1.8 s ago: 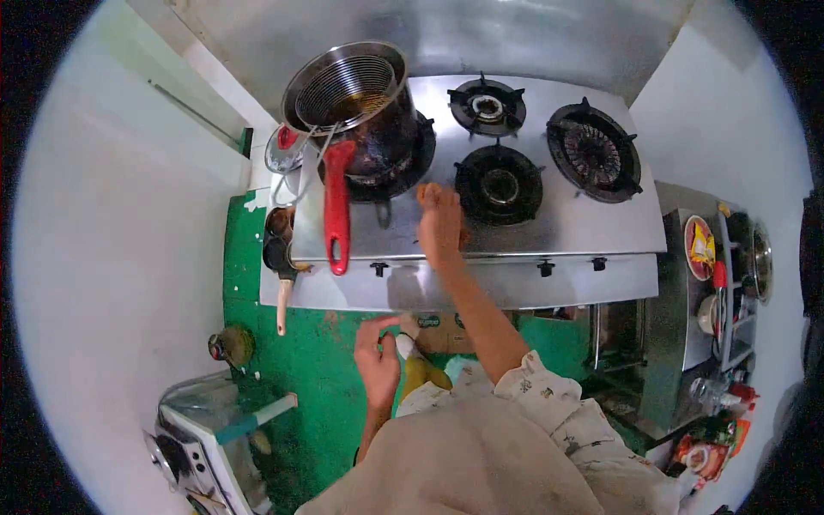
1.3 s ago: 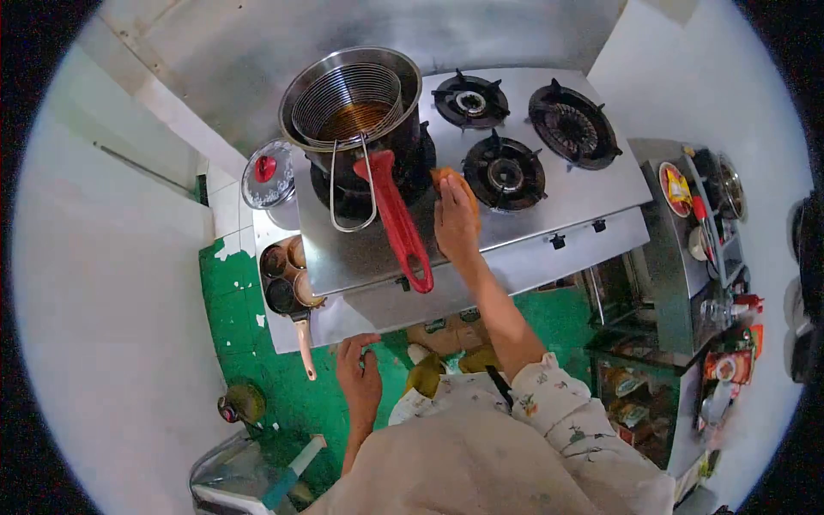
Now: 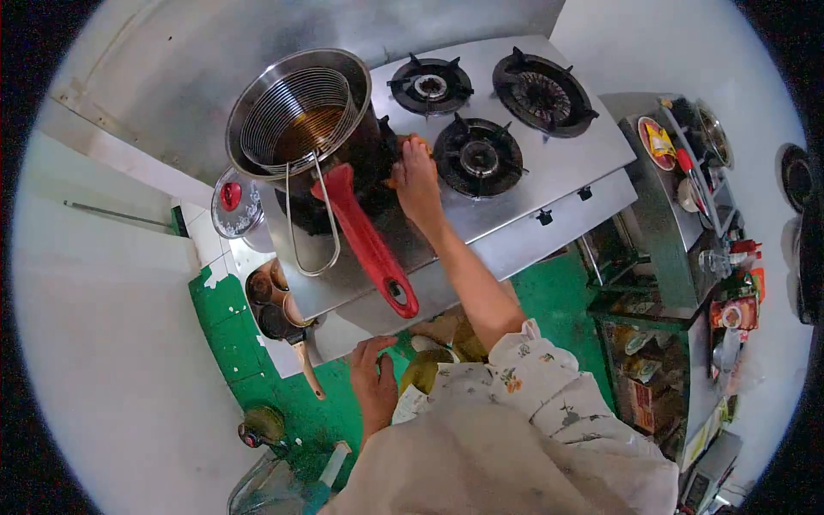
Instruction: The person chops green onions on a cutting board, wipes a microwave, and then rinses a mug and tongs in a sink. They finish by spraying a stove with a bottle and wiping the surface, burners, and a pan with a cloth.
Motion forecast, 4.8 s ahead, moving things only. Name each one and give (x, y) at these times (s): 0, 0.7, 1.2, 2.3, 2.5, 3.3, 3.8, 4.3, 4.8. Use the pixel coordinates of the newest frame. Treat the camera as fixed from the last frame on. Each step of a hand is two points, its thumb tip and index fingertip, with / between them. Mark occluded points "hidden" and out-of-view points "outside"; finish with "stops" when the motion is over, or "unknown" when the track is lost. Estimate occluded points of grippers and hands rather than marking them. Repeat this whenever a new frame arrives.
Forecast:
orange cleaning cloth: (412, 154) (527, 195) (465, 223) (377, 248) (318, 274) (260, 197) (275, 137) (300, 111) (266, 143)
left hand: (385, 355)/(392, 341) (394, 356)/(400, 341) (385, 360)/(391, 347) (327, 400)/(326, 388) (325, 391)/(323, 379) (243, 364)/(241, 352) (224, 356)/(222, 345) (220, 355)/(219, 344) (216, 347)/(215, 337)
right hand: (400, 162)/(410, 138) (539, 213)/(528, 193) (457, 239)/(452, 214) (373, 267)/(363, 240) (319, 301)/(303, 278) (247, 205)/(245, 182) (264, 134)/(277, 111) (298, 97)/(309, 92) (255, 143)/(256, 127)

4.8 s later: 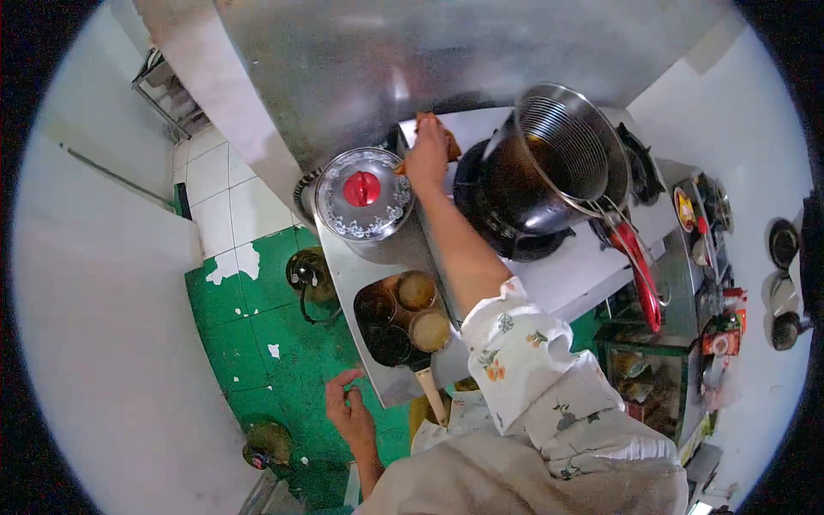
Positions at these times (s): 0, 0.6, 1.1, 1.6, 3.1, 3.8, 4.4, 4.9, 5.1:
orange cleaning cloth: (435, 142) (483, 269) (572, 274) (573, 290) (603, 254) (521, 300) (588, 271) (511, 306) (498, 367)
left hand: (353, 387)/(355, 373) (397, 398)/(405, 385) (423, 406)/(432, 394) (478, 390)/(489, 378) (548, 416)/(553, 404) (546, 416)/(554, 404) (486, 446)/(494, 435) (462, 455)/(468, 443) (466, 452)/(474, 441)
right hand: (420, 136)/(424, 118) (485, 283)/(478, 253) (566, 274)/(573, 254) (567, 311)/(562, 292) (609, 243)/(605, 231) (512, 313)/(501, 297) (592, 272)/(596, 251) (506, 316)/(491, 310) (506, 366)/(492, 373)

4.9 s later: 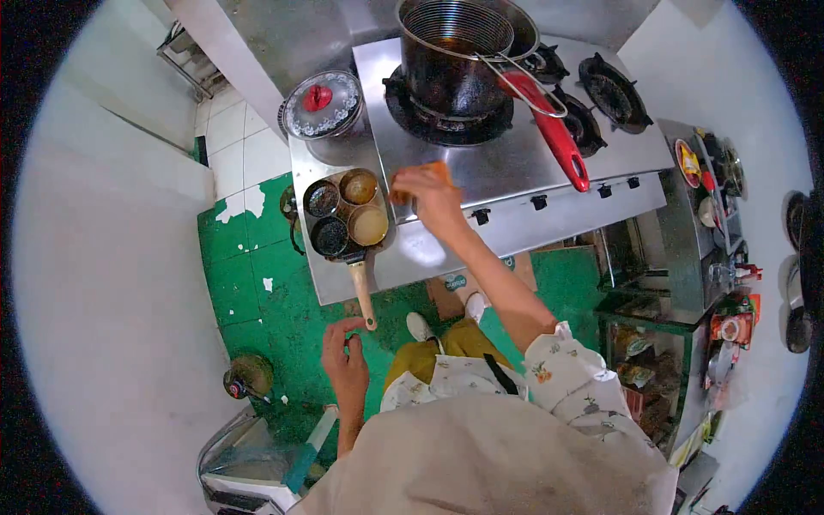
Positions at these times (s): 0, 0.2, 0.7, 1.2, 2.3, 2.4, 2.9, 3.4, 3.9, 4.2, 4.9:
orange cleaning cloth: (422, 179) (411, 248) (402, 233) (498, 190) (618, 208) (586, 223) (590, 227) (433, 261) (474, 240) (388, 272) (331, 164)
four-cup frying pan with wooden handle: (345, 212) (345, 212) (345, 212) (345, 212) (345, 212) (345, 212) (345, 212) (345, 211) (340, 213) (294, 241) (203, 266)
left hand: (353, 337)/(359, 322) (355, 332)/(362, 316) (363, 313)/(359, 302) (362, 308)/(360, 302) (503, 273)/(503, 276) (510, 263)/(509, 267) (401, 286)/(381, 284) (371, 289)/(371, 293) (372, 281)/(370, 295) (345, 316)/(345, 329) (246, 331)/(248, 343)
right hand: (419, 190)/(399, 179) (422, 250)/(404, 253) (400, 241)/(392, 233) (490, 185)/(491, 173) (609, 199)/(610, 194) (580, 213)/(579, 206) (588, 219)/(589, 212) (422, 260)/(413, 245) (464, 253)/(463, 236) (391, 287)/(375, 281) (337, 163)/(333, 150)

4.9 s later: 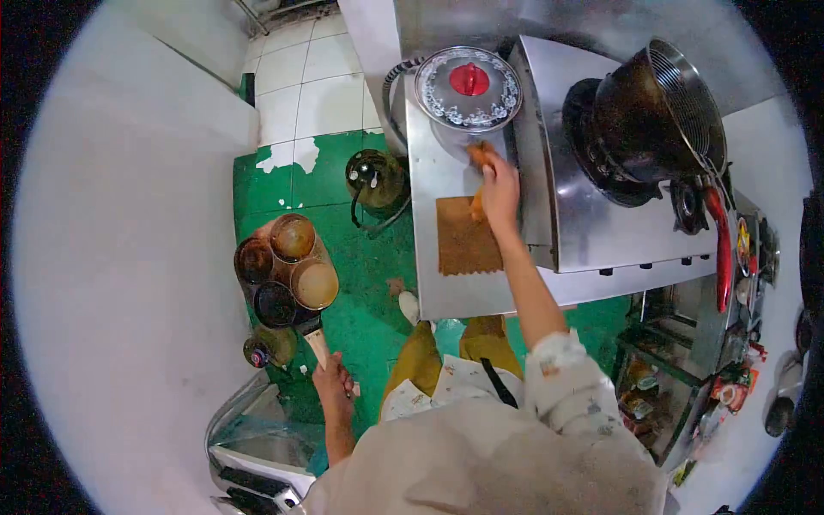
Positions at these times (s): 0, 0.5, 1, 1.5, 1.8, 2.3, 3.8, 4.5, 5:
orange cleaning cloth: (480, 170) (371, 201) (374, 254) (472, 343) (521, 331) (547, 290) (658, 276) (664, 263) (694, 266)
four-cup frying pan with wooden handle: (286, 269) (263, 267) (277, 256) (431, 237) (466, 224) (471, 221) (570, 289) stops
left hand: (335, 351)/(335, 364) (307, 342)/(307, 356) (315, 337)/(316, 344) (421, 332)/(413, 342) (479, 317)/(471, 330) (494, 303)/(491, 315) (597, 317)/(592, 309) (660, 299)/(657, 292) (711, 273)/(710, 268)
right hand: (488, 172)/(486, 154) (383, 193)/(372, 181) (395, 262)/(383, 248) (486, 334)/(483, 321) (530, 332)/(529, 320) (535, 285)/(542, 270) (664, 276)/(669, 273) (668, 260)/(667, 259) (698, 264)/(698, 261)

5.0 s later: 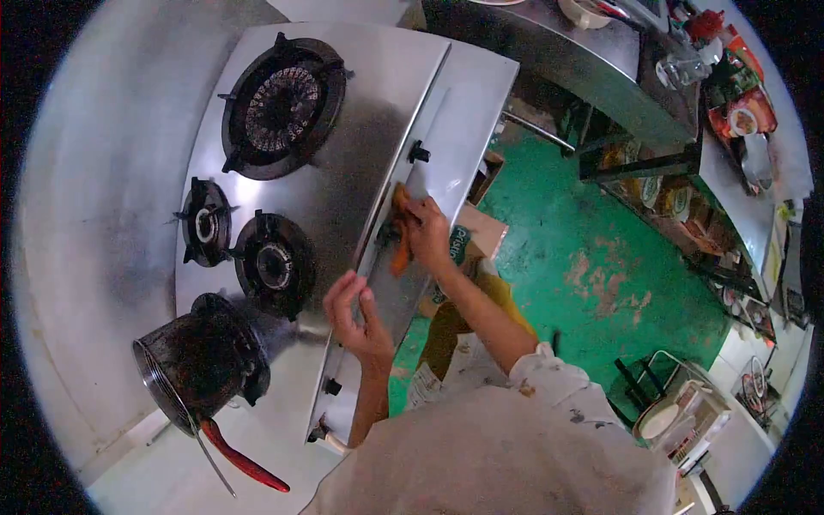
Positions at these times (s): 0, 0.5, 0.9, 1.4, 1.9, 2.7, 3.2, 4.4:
orange cleaning cloth: (402, 227) (469, 58) (415, 28) (351, 58) (494, 105) (451, 202) (448, 375) (608, 322)
left hand: (365, 289)/(360, 281) (369, 155)/(361, 152) (351, 142)/(333, 147) (350, 141)/(322, 153) (349, 138)/(323, 143) (363, 172)/(329, 169) (403, 378)/(387, 372) (604, 366)/(605, 354)
right hand: (407, 209)/(407, 200) (468, 59)/(463, 53) (410, 13)/(399, 6) (350, 50)/(342, 54) (496, 91)/(491, 92) (441, 206)/(422, 194) (430, 379)/(419, 376) (631, 333)/(613, 317)

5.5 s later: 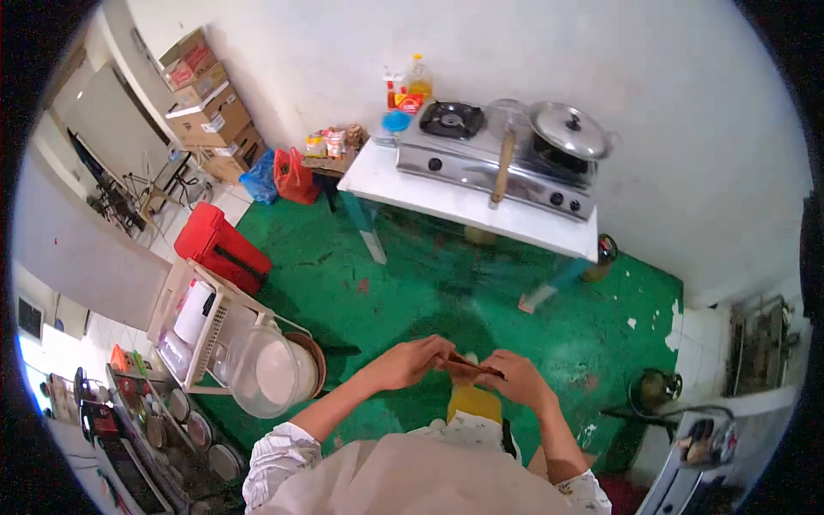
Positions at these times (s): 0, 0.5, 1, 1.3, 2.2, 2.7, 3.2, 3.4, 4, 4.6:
orange cleaning cloth: (467, 368) (380, 203) (375, 167) (381, 163) hidden hidden hidden hidden hidden hidden
left hand: (434, 360)/(448, 349) (358, 191)/(362, 188) (352, 182)/(355, 176) (386, 170)/(386, 156) (459, 334)/(480, 316) (539, 496)/(524, 482) outside unknown
right hand: (481, 373)/(482, 365) (392, 187)/(393, 184) (380, 204)/(380, 202) (410, 225)/(412, 224) (379, 453)/(382, 455) outside outside unknown

